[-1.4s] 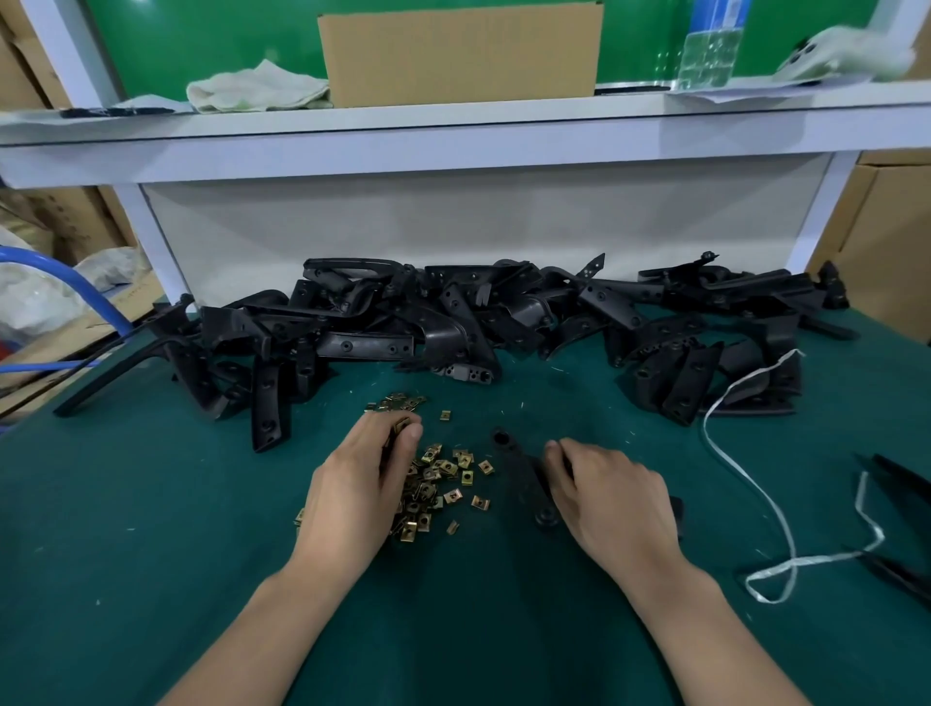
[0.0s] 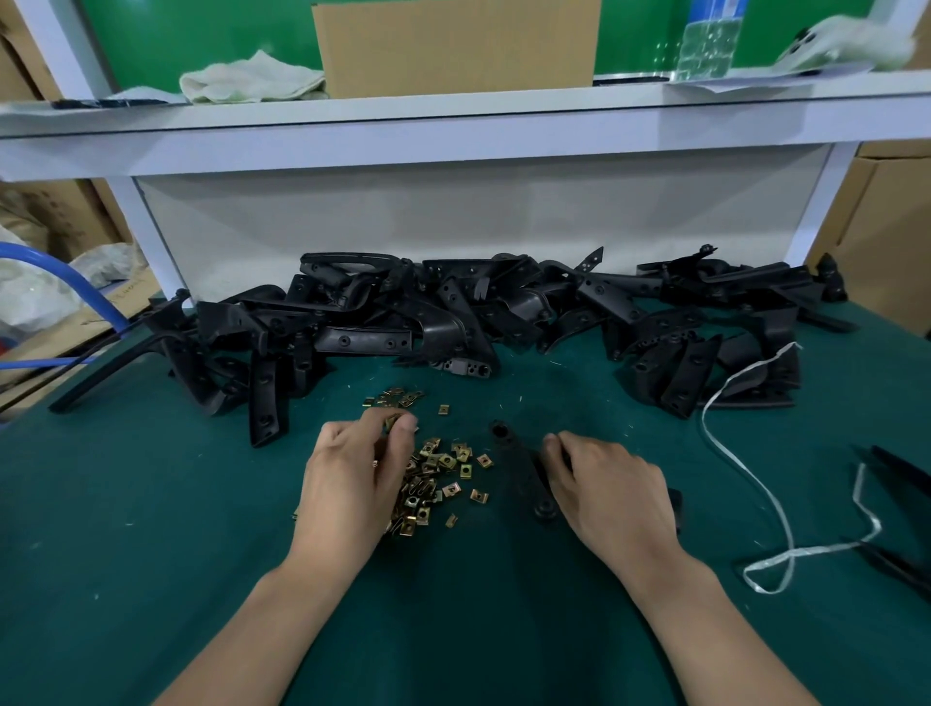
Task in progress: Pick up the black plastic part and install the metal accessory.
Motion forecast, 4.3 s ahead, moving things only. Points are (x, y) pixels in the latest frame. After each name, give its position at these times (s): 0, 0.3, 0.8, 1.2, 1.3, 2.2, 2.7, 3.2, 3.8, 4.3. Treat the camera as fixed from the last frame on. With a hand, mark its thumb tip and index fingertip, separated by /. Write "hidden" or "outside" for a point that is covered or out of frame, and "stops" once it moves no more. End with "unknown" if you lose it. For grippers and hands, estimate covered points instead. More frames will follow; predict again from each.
black plastic bracket: (564, 479) (564, 479) (565, 479) (566, 483) (569, 482) (585, 476) (587, 466) (591, 465) (597, 465) (584, 479)
brass metal clip: hidden hidden hidden hidden hidden (488, 438) (493, 439) (482, 458) hidden hidden
left hand: (403, 423)/(408, 426) (423, 431)/(423, 426) (430, 437)/(437, 415) (470, 469)/(451, 407) (463, 458)/(450, 422) (479, 447)/(489, 426) (476, 446)/(483, 434) (464, 441)/(478, 425) (492, 465)/(508, 455) (474, 445)/(487, 435)
right hand: (551, 433)/(572, 476) (551, 433)/(575, 478) (550, 436)/(573, 478) (552, 437)/(570, 475) (556, 438)/(570, 473) (495, 450)/(489, 422) (496, 444)/(500, 434) (493, 452)/(494, 457) (561, 409)/(565, 376) (566, 435)/(531, 408)

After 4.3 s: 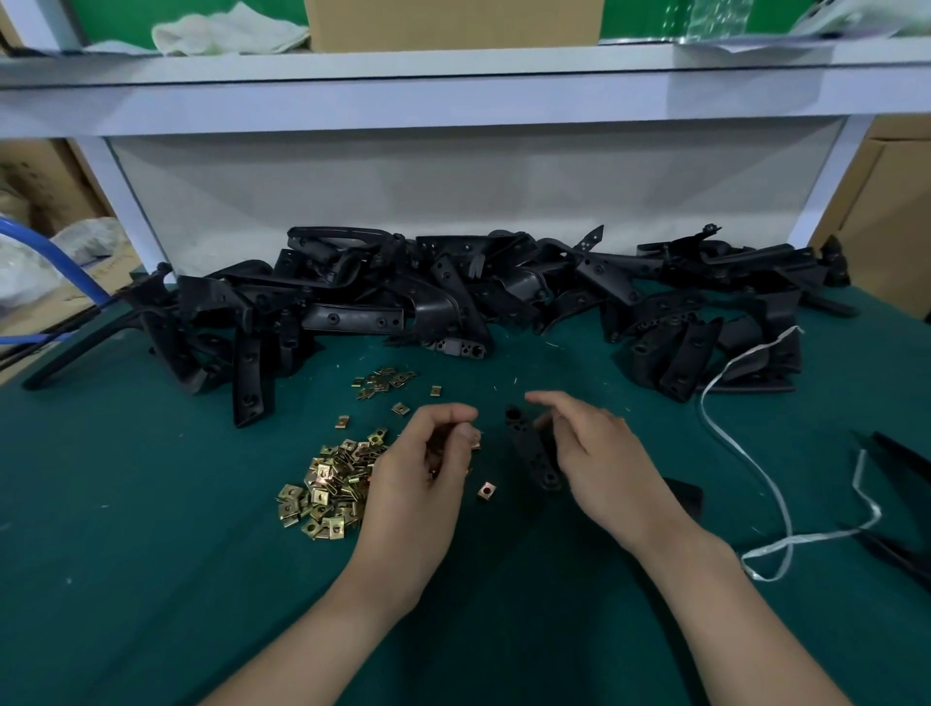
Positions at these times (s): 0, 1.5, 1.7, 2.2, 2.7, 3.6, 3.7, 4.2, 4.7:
brass metal clip: hidden (465, 418) (465, 416) (493, 443) stops
left hand: (466, 427)/(480, 417) (449, 412)/(468, 427) (448, 413)/(466, 426) (495, 450)/(502, 435) (501, 450)/(510, 435) (493, 449)/(508, 433) (490, 450)/(508, 434) (489, 452)/(504, 441) (481, 452)/(497, 441)
right hand: (562, 418)/(526, 390) (545, 416)/(511, 397) (542, 416)/(508, 401) (536, 412)/(504, 407) (534, 417)/(501, 409) (536, 424)/(499, 413) (536, 425)/(499, 410) (539, 427)/(501, 409) (534, 428)/(493, 413)

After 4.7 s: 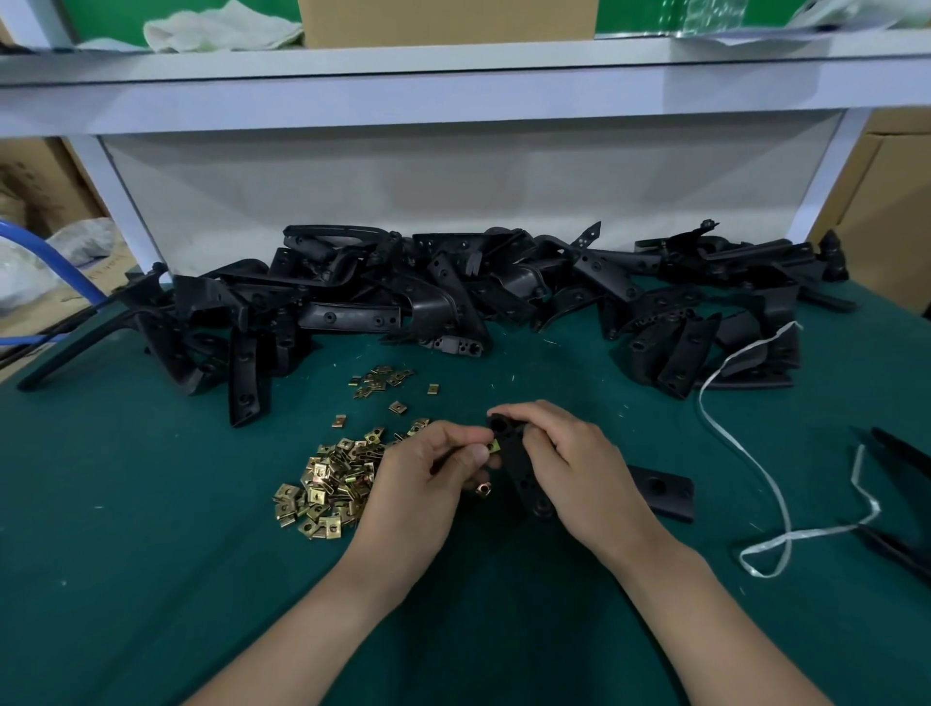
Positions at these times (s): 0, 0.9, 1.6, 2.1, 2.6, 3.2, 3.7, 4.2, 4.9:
black plastic bracket: (567, 473) (560, 473) (555, 475) (554, 477) (553, 478) (551, 481) (550, 483) (550, 479) (559, 486)
left hand: (478, 450)/(494, 439) (469, 443)/(480, 425) (474, 449)/(501, 451) (474, 453)/(499, 461) (478, 453)/(496, 467) (481, 455)/(493, 476) (484, 457)/(491, 476) (474, 447)/(499, 462) (482, 452)/(503, 475)
right hand: (531, 426)/(490, 411) (534, 419)/(492, 400) (530, 421)/(486, 400) (527, 425)/(482, 406) (525, 429)/(480, 410) (521, 432)/(474, 413) (516, 434)/(472, 416) (518, 430)/(480, 402) (506, 394)/(492, 423)

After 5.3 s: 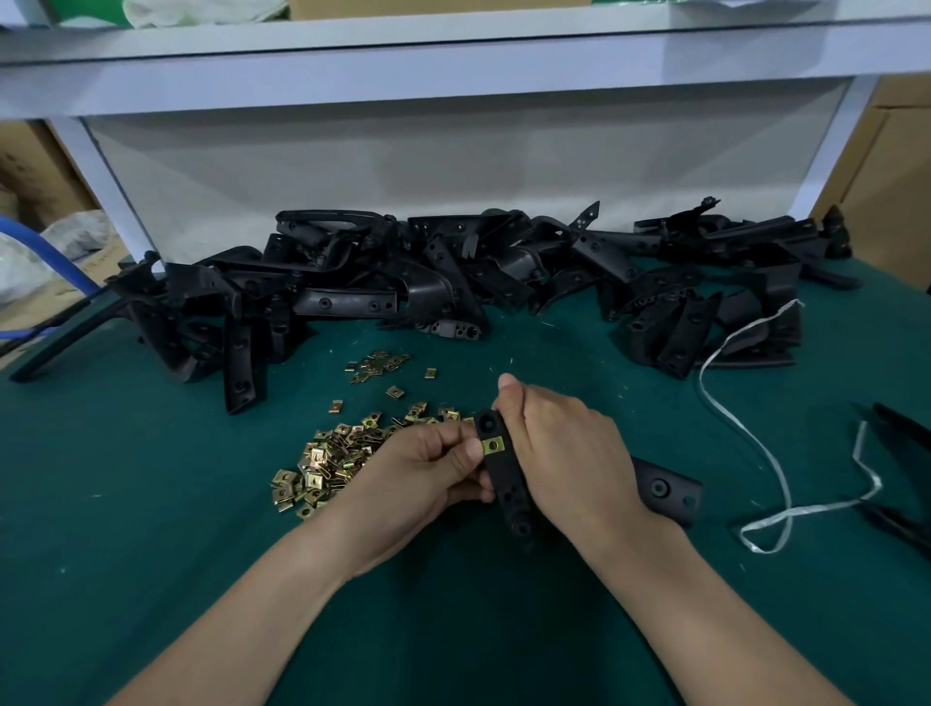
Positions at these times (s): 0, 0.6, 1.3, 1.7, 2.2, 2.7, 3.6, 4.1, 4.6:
black plastic bracket: (556, 479) (590, 471) stops
brass metal clip: (493, 445) (528, 433) stops
brass metal clip: hidden hidden hidden hidden hidden (502, 426) (505, 425) (477, 415) (475, 415)
left hand: (481, 441)/(502, 463) (395, 373)/(410, 396) (385, 420)/(386, 424) (377, 408)/(375, 412) (399, 397)/(414, 395) (486, 432)/(514, 407) (492, 430)/(512, 408) (458, 402)/(486, 412) (459, 400)/(481, 414)
right hand: (504, 380)/(517, 429) (545, 380)/(554, 411) (544, 382)/(552, 416) (540, 381)/(557, 425) (542, 385)/(551, 414) (546, 387)/(547, 394) (543, 382)/(553, 420) (544, 380)/(559, 424) (544, 379)/(560, 426)

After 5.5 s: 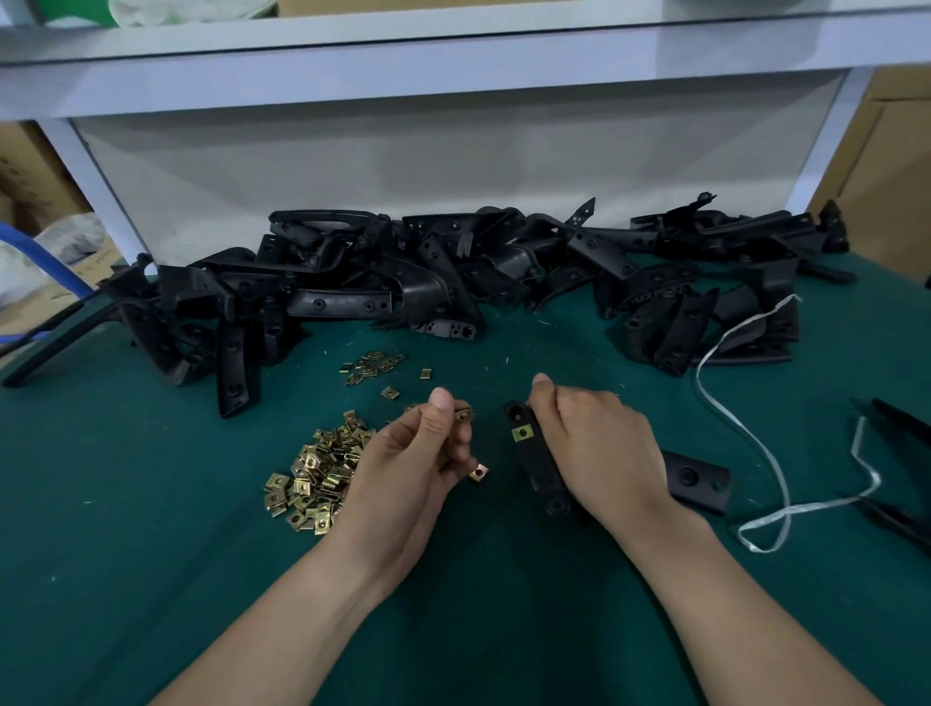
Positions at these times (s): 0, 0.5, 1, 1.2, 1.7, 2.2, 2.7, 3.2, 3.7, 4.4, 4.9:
black plastic bracket: (585, 467) (585, 468) (585, 466) (586, 466) (585, 467) (585, 467) (585, 466) (591, 451) stops
brass metal clip: (522, 432) (522, 433) (523, 433) (523, 433) (522, 432) (522, 432) (523, 431) (534, 410) (533, 406) stops
brass metal clip: (463, 413) (470, 417) (470, 421) (471, 420) (471, 421) (476, 414) (487, 419) (520, 449) stops
left hand: (445, 393)/(475, 416) (454, 405)/(481, 404) (454, 408)/(480, 402) (456, 414)/(483, 398) (460, 419)/(485, 402) (460, 412)/(482, 400) (469, 416)/(491, 408) (504, 444)/(519, 440) (511, 449)/(525, 446) stops
right hand: (538, 376)/(558, 431) (536, 378)/(558, 433) (537, 375)/(561, 436) (540, 377)/(562, 436) (538, 375)/(561, 436) (539, 378)/(561, 433) (539, 376)/(561, 434) (556, 356)/(563, 417) (559, 353)/(565, 418) stops

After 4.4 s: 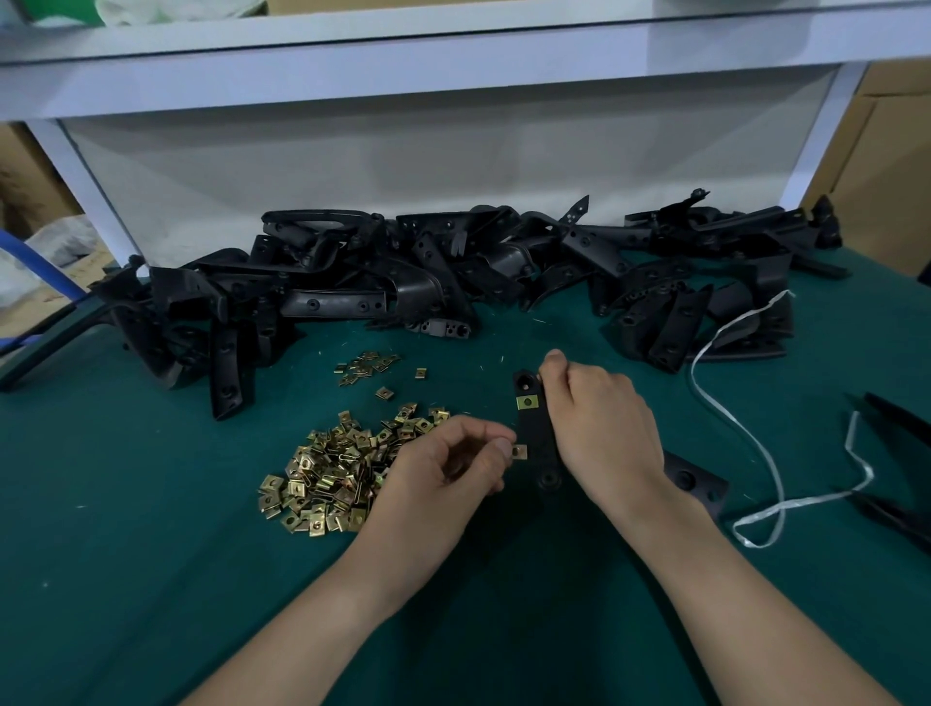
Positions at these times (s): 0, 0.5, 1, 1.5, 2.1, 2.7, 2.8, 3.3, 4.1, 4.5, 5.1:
left hand: (504, 444)/(516, 445) (507, 446)/(518, 443) (508, 445)/(519, 446) (508, 450)/(517, 446) (512, 453)/(509, 447) (507, 447)/(525, 474) (509, 450)/(523, 479) (512, 450)/(528, 478) (507, 440)/(524, 477) (509, 445)/(522, 481) (513, 454)/(520, 491)
right hand: (557, 351)/(560, 414) (557, 346)/(560, 413) (553, 346)/(560, 416) (550, 349)/(549, 401) (541, 349)/(541, 410) (539, 345)/(544, 410) (536, 345)/(536, 408) (539, 343)/(534, 406) (545, 338)/(529, 396) (546, 343)/(520, 383) (545, 343)/(514, 385)

